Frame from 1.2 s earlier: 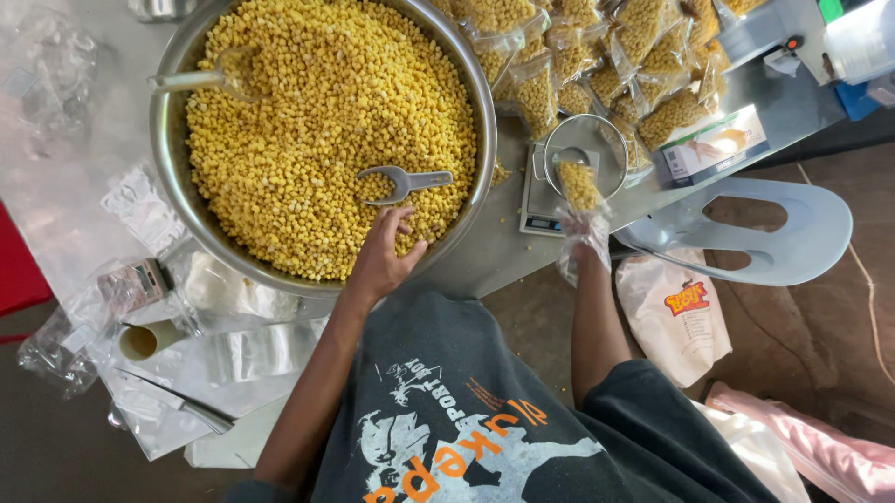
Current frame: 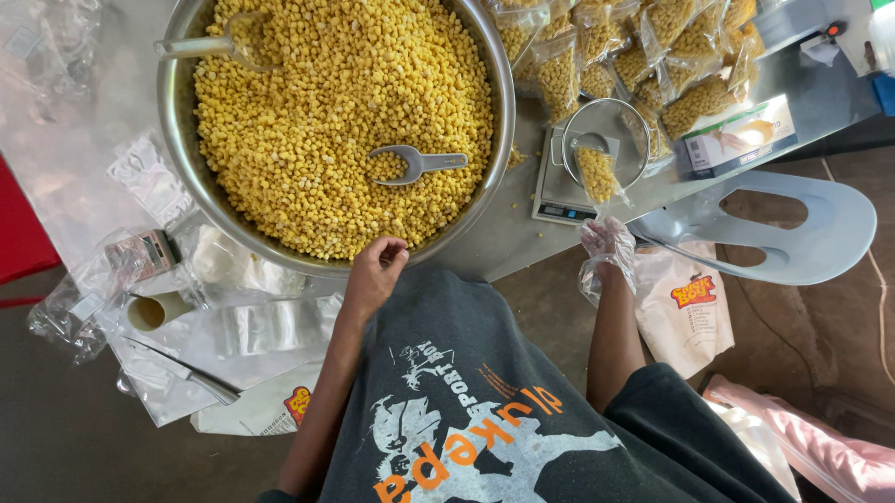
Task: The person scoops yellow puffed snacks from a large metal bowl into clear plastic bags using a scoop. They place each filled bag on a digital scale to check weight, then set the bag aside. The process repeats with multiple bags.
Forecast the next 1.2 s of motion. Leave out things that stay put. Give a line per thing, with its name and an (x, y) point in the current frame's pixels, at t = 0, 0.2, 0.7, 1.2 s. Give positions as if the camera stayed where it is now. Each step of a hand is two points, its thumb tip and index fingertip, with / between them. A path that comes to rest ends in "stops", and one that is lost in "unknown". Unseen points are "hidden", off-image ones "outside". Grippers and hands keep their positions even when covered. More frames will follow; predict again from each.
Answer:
clear plastic bag of yellow snacks: (597, 175) (597, 179) (475, 155) (332, 248)
left hand: (407, 252)/(405, 248) (408, 252)/(407, 248) (464, 256)/(419, 163) (354, 261)/(320, 231)
right hand: (611, 214)/(605, 213) (614, 203)/(608, 202) (562, 162)/(517, 157) (421, 181)/(421, 164)

